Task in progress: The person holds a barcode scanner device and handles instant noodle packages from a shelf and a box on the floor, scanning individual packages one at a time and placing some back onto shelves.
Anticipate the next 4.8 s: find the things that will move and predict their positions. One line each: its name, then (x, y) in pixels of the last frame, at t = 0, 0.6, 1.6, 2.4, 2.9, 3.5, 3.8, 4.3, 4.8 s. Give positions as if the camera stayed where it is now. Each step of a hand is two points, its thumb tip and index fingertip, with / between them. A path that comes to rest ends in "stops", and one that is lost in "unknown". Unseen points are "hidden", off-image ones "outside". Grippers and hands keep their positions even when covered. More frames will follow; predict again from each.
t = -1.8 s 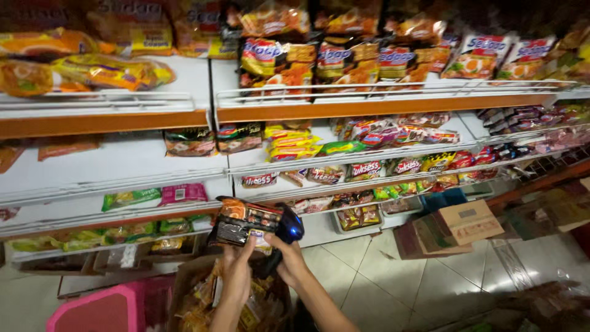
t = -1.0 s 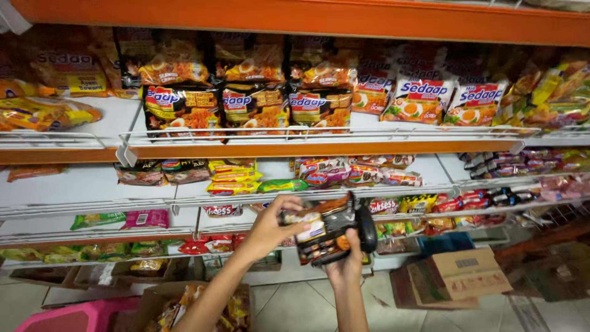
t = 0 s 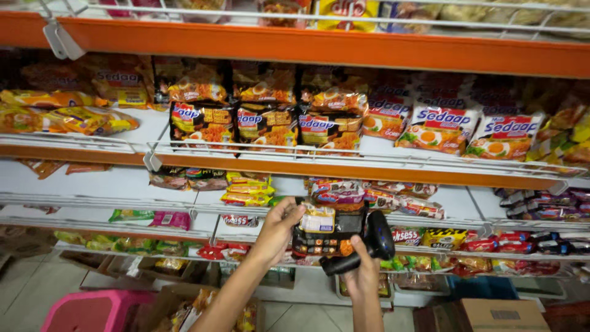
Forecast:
black barcode scanner: (373, 242) (378, 236) (310, 261) (328, 267) (389, 136) (391, 88) (423, 135) (316, 234) (249, 290)
black Sedaap noodle packet: (330, 229) (329, 228) (289, 227) (310, 225) (333, 106) (337, 82) (342, 102) hidden hidden
left hand: (302, 206)/(306, 205) (295, 211)/(296, 211) (278, 222)/(279, 225) (296, 238)/(307, 223) (320, 136)/(306, 111) (361, 95)/(354, 71) (377, 77)/(363, 67) (307, 256)/(306, 230) (161, 308)/(179, 301)
right hand: (355, 238)/(365, 222) (353, 234)/(365, 223) (297, 275)/(300, 270) (333, 248)/(319, 245) (359, 132)/(374, 121) (381, 68)/(384, 60) (404, 122)/(406, 113) (311, 242)/(299, 235) (232, 307)/(244, 306)

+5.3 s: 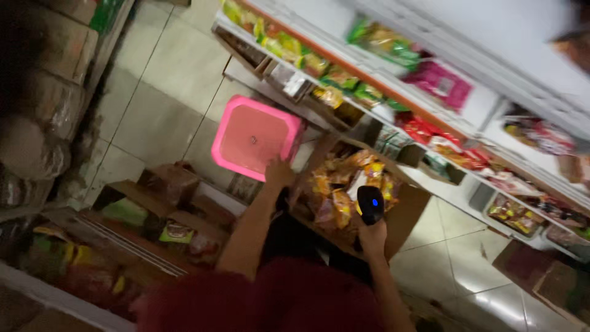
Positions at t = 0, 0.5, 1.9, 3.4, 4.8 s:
black barcode scanner: (370, 205) (332, 188) (391, 236) (327, 224) (348, 229)
pink plastic stool: (255, 139) (254, 130) (337, 205) stops
open cardboard box of noodle packets: (355, 196) (355, 196) (355, 196) (355, 196) (390, 221)
black and white Indomie noodle packet: hidden hidden (355, 165) (355, 165) (365, 192)
left hand: (292, 169)/(289, 155) (287, 168)/(289, 152) outside (316, 88)/(321, 79) (351, 177)/(357, 176)
right hand: (354, 213)/(361, 216) (318, 195)/(326, 194) (382, 232)/(381, 233) (323, 214)/(325, 221) (341, 225)/(348, 233)

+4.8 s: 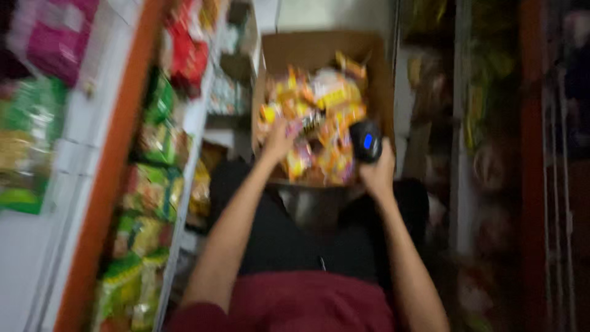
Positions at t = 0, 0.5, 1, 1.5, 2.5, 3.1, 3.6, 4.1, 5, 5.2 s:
black barcode scanner: (365, 142) (364, 138) (370, 142) (376, 124) (375, 113) (382, 119) (333, 152) (356, 183) (356, 217) (323, 256)
open cardboard box of noodle packets: (323, 109) (324, 95) stops
black and white Indomie noodle packet: (304, 124) (298, 111) (281, 107) (300, 87) stops
yellow Sedaap noodle packet: hidden (354, 113) (354, 113) (334, 113) (318, 135) (299, 122) (301, 127) (330, 197) outside outside
left hand: (297, 132)/(293, 124) (294, 119)/(290, 118) (284, 110)/(282, 112) (330, 151)/(318, 122) (302, 131)/(307, 119) (288, 120)/(292, 120) (295, 120)/(298, 122) (334, 162)/(332, 163) (286, 295)/(213, 249) outside
right hand: (360, 154)/(371, 140) (351, 149)/(352, 146) (353, 146)/(354, 146) (356, 132)/(357, 131) (353, 126)/(361, 119) (361, 126)/(366, 125) (320, 167)/(325, 151) (369, 158)/(352, 169) (338, 224)/(329, 204) (296, 274)/(287, 244)

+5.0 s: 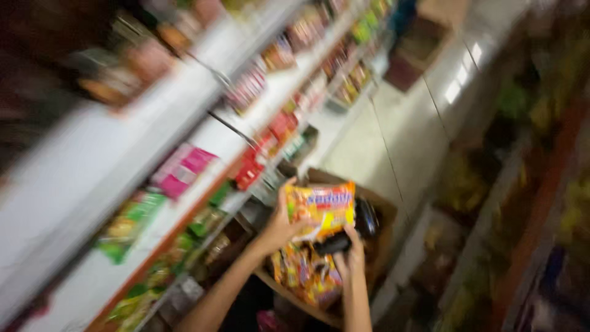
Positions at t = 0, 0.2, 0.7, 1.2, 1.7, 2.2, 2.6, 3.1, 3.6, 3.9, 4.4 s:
black barcode scanner: (358, 226) (340, 216) (219, 124) (286, 63) (248, 53) (260, 59) (272, 48) (273, 27) (267, 18) outside outside
yellow Sedaap noodle packet: (321, 210) (287, 220) outside (166, 39) (117, 40) (137, 43) (145, 26) outside outside outside outside
left hand: (315, 222)/(291, 178) (276, 230)/(252, 178) (17, 216)/outside outside outside outside (105, 8)/outside outside outside outside outside
right hand: (346, 224)/(343, 215) (322, 219)/(320, 207) (193, 139)/(183, 116) (263, 61)/(252, 52) (230, 56)/(218, 48) (241, 60)/(232, 56) (251, 52)/(241, 44) (253, 31)/(241, 26) (241, 23)/(233, 18) (215, 0)/outside (223, 7)/(227, 2)

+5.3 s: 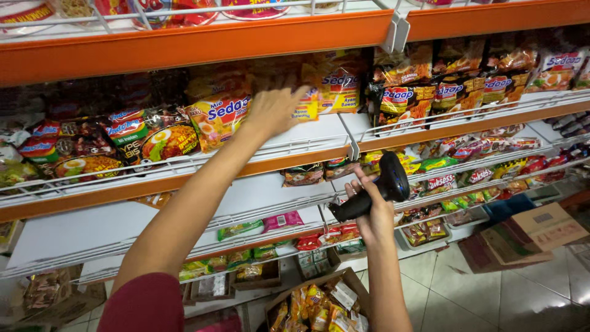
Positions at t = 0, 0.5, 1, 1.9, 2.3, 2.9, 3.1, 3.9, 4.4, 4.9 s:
black barcode scanner: (383, 184) (373, 180) (381, 187) (384, 193) (389, 250) outside outside (344, 328) outside outside
yellow Sedaap noodle packet: (290, 103) (276, 98) stops
yellow Sedaap noodle packet: (221, 118) (227, 110) (183, 120) stops
yellow Sedaap noodle packet: (337, 88) (337, 88) (339, 108) (348, 94) hidden hidden hidden hidden hidden hidden
yellow Sedaap noodle packet: hidden hidden hidden hidden hidden (330, 324) (330, 322) (317, 322) (330, 314) (326, 315)
left hand: (305, 123)/(303, 86) (235, 121)/(237, 97) (334, 121)/(343, 89) (321, 120)/(331, 75) (317, 166)/(320, 150) (313, 330)/(312, 319) (319, 326)/(316, 318) (310, 306)/(307, 306) (318, 310)/(318, 311) (313, 312)/(312, 314)
right hand: (364, 181)/(370, 179) (354, 178)/(361, 175) (362, 184)/(369, 182) (364, 192)/(370, 189) (368, 251)/(373, 250) outside outside (333, 329)/outside outside outside

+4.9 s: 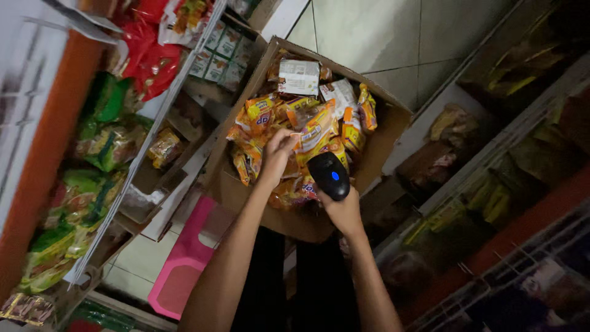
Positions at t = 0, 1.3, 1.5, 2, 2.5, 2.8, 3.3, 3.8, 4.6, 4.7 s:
black barcode scanner: (328, 176) hidden hidden hidden (344, 152) (347, 157) (339, 133) (304, 172) (330, 229) (325, 233)
yellow Sedaap noodle packet: hidden hidden hidden hidden (307, 113) (307, 113) (303, 122) (291, 127) (291, 163) (286, 166)

